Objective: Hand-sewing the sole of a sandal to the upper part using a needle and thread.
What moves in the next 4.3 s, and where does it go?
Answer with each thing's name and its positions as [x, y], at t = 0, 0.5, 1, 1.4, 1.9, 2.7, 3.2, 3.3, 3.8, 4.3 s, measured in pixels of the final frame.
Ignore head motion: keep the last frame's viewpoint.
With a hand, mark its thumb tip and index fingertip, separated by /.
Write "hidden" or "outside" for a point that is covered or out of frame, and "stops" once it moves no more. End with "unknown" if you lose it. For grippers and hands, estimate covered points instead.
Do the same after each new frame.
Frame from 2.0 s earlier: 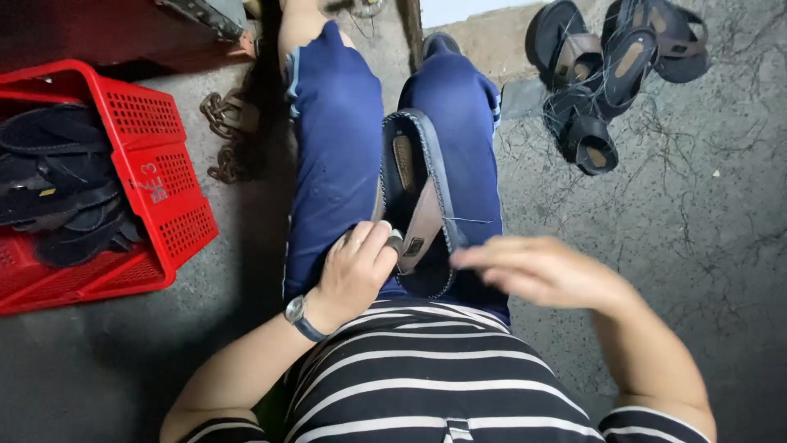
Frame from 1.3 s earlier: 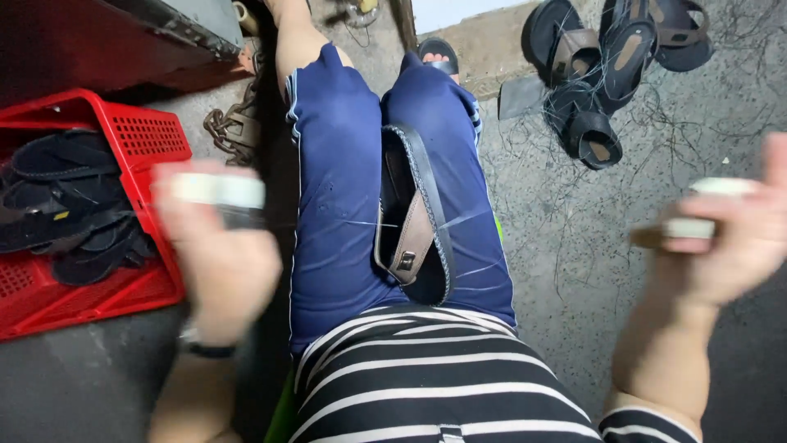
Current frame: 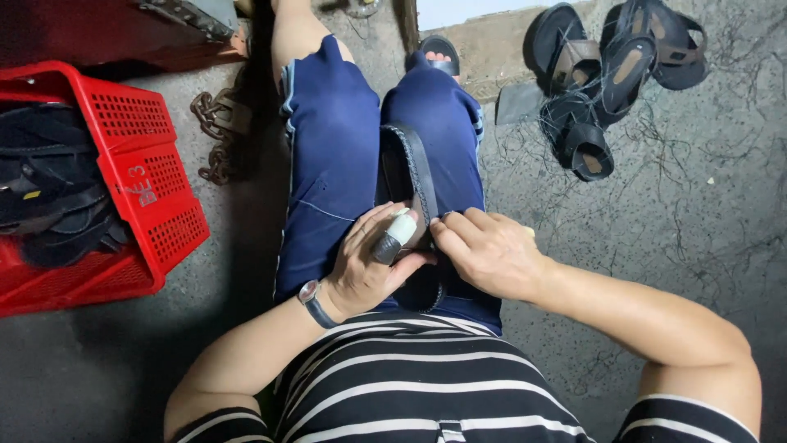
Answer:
black sandal with tan strap: [411, 217] [406, 218] [408, 210] [405, 211] [392, 216] stops
sewing awl with wooden handle: hidden hidden hidden [469, 231] [597, 210] [456, 229] hidden hidden hidden hidden
thin pale blue thread: [322, 210] [395, 218] [463, 226] [445, 238] [342, 221] [367, 219] [406, 228] [414, 230] [449, 238] hidden
left hand: [430, 249]/[410, 217] [389, 237]/[389, 229] [373, 245]/[379, 246] [376, 246]/[373, 255] [291, 189]/[271, 163] [389, 256]/[355, 194] [411, 273]/[370, 248] [376, 271]/[362, 261] [376, 243]/[387, 215] [415, 265]/[391, 215]
right hand: [448, 241]/[436, 227] [449, 240]/[440, 226] [588, 228]/[496, 218] [450, 256]/[443, 248] [574, 198]/[566, 160] [453, 235]/[422, 222] [435, 240]/[424, 232] [438, 242]/[426, 231] [535, 229]/[491, 197] [457, 239]/[424, 226]

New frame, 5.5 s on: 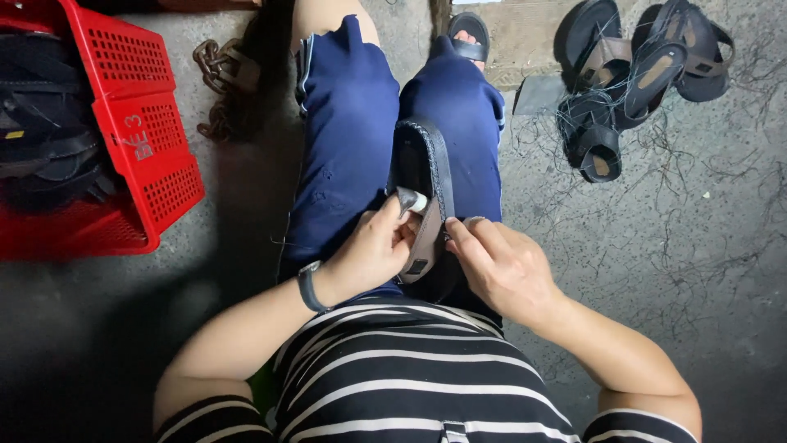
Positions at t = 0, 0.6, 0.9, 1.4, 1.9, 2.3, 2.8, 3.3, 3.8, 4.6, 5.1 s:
sewing awl with wooden handle: hidden [472, 250] [657, 276] [459, 255] [488, 225] [543, 231] [455, 230] [476, 242] [499, 255] [483, 249] [472, 245]
thin pale blue thread: hidden [451, 233] [347, 207] [339, 200] [331, 194] [331, 194] [406, 213] [475, 230] [461, 238] [461, 240] [400, 236]
left hand: [420, 229]/[418, 218] [389, 238]/[388, 228] [207, 182]/[214, 191] [383, 238]/[401, 243] [438, 266]/[427, 210] [445, 241]/[438, 213] [406, 255]/[409, 245] [388, 238]/[394, 237] [368, 243]/[361, 259] [334, 229]/[329, 236] [401, 243]/[381, 247]
right hand: [458, 240]/[449, 224] [470, 245]/[464, 225] [774, 235]/[779, 233] [470, 231]/[437, 209] [480, 229]/[451, 219] [462, 238]/[446, 219] [460, 234]/[457, 222] [583, 244]/[514, 215] [469, 262]/[464, 248] [552, 249]/[548, 255] [465, 228]/[453, 209]

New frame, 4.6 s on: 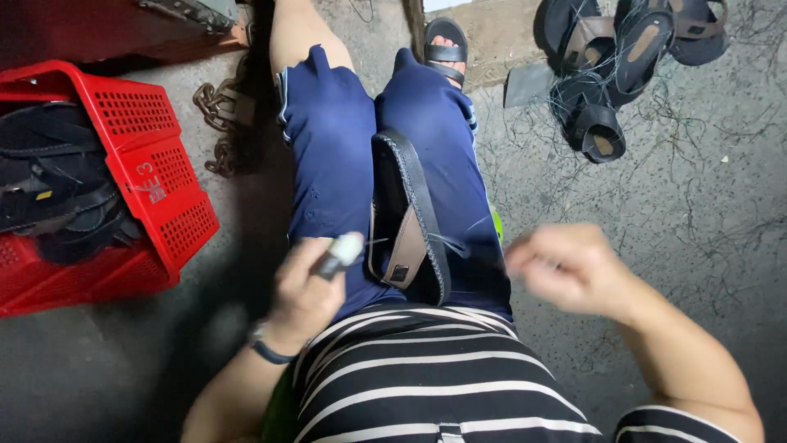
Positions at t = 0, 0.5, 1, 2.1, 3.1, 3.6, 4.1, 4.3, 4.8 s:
sewing awl with wooden handle: [469, 249] [458, 246] [467, 228] hidden [476, 228] [441, 232] [558, 218] [521, 221] [439, 229]
thin pale blue thread: [448, 242] [382, 247] [354, 216] hidden [383, 231] [346, 215] [319, 214] [319, 214] [384, 222]
left hand: [327, 247]/[323, 254] [384, 253]/[367, 259] [352, 210]/[320, 175] [400, 235]/[389, 241] [324, 215]/[318, 214] [302, 191]/[310, 193] [433, 250]/[407, 209] [431, 243]/[409, 207] [395, 242]/[388, 236]
right hand: [541, 241]/[538, 247] [449, 231]/[434, 214] [463, 235]/[431, 221] [477, 239]/[439, 216] [465, 231]/[462, 187] [448, 232]/[422, 207] [473, 235]/[435, 216] [448, 232]/[430, 218] [443, 235]/[435, 224]

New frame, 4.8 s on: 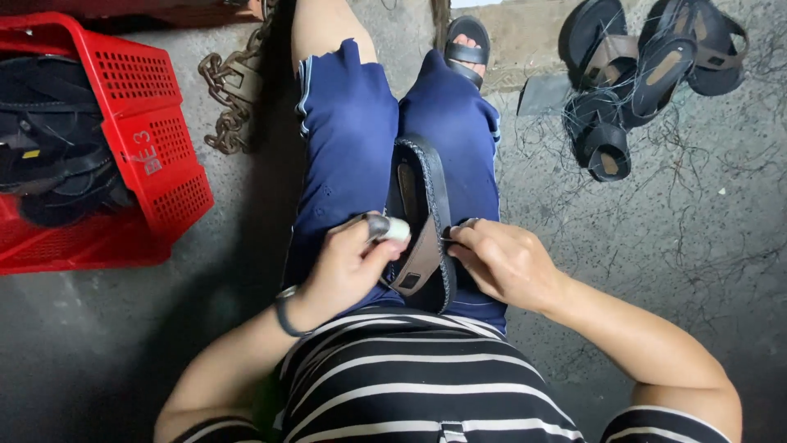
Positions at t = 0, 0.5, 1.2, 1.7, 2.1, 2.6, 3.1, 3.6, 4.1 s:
sewing awl with wooden handle: [453, 241] [535, 209] [656, 162] [453, 265] [481, 235] [476, 241] [471, 246] [466, 251] [467, 230]
thin pale blue thread: [401, 229] [459, 242] [335, 210] [372, 218] [402, 224] [429, 232] [454, 239] [449, 250] [400, 236]
left hand: [406, 248]/[400, 242] [392, 246]/[395, 248] [238, 182]/[224, 178] [387, 234]/[390, 260] [380, 226]/[370, 200] [407, 257]/[394, 248] [411, 245]/[409, 228] [394, 255]/[389, 255] [389, 240]/[367, 247]
right hand: [456, 247]/[450, 236] [535, 270]/[468, 254] [624, 158]/[623, 166] [466, 235]/[428, 218] [476, 245]/[446, 227] [458, 246]/[447, 232] [518, 262]/[475, 228] [470, 255]/[465, 252] [466, 240]/[456, 201]

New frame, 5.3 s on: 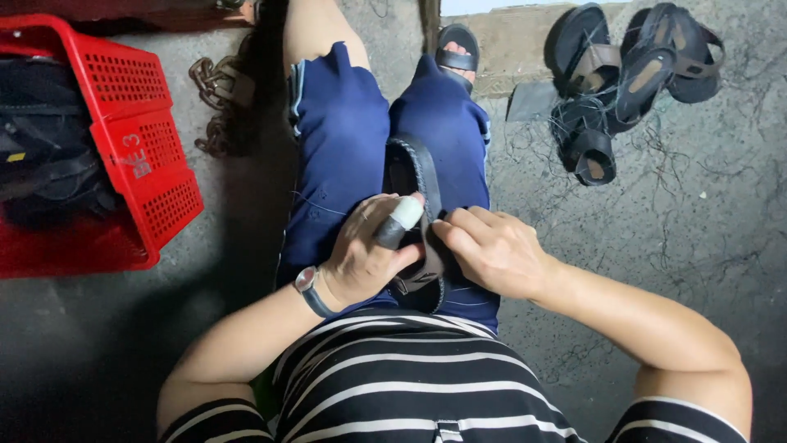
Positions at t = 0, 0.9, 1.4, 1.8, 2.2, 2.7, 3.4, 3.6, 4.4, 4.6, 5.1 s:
sewing awl with wooden handle: hidden hidden [448, 242] [672, 142] [453, 251] [470, 224] [468, 225] [468, 225] hidden hidden hidden
thin pale blue thread: [317, 204] [465, 233] [388, 216] [327, 202] [354, 206] [388, 210] hidden hidden hidden hidden hidden
left hand: [428, 231]/[410, 210] [400, 241]/[403, 221] [391, 235]/[387, 247] [234, 176]/[212, 178] [393, 258]/[390, 273] [366, 211]/[351, 183] [392, 264]/[395, 256] [403, 238]/[396, 229] [411, 246]/[408, 221] [417, 259]/[421, 256] [406, 236]/[410, 209]
right hand: [457, 235]/[438, 226] [535, 255]/[483, 222] [458, 249]/[456, 251] [639, 145]/[650, 127] [454, 224]/[433, 209] [467, 230]/[436, 214] [439, 234]/[427, 218] [454, 234]/[431, 217] [443, 249]/[425, 226] [478, 247]/[440, 224] [471, 241]/[438, 220]

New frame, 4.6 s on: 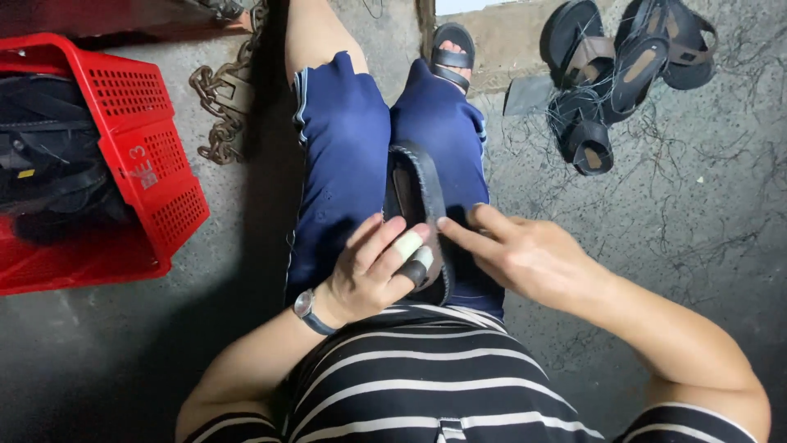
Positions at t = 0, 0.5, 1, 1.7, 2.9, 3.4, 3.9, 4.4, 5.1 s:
sewing awl with wooden handle: hidden hidden hidden hidden [473, 251] [641, 238] [457, 247] [482, 226] hidden
thin pale blue thread: hidden hidden hidden hidden [448, 235] [333, 212] [405, 229] [314, 215] [295, 217]
left hand: [423, 258]/[426, 255] [411, 236]/[414, 211] [389, 237]/[370, 234] [407, 253]/[415, 237] [367, 257]/[365, 269] [188, 201]/[180, 179] [379, 237]/[370, 258] [408, 238]/[406, 214] [409, 261]/[391, 255]
right hand: [481, 245]/[444, 224] [474, 239]/[442, 220] [445, 242]/[442, 229] [445, 237]/[439, 226] [457, 256]/[455, 259] [701, 203]/[721, 188] [459, 221]/[429, 208] [473, 234]/[441, 219] [458, 231]/[447, 215]

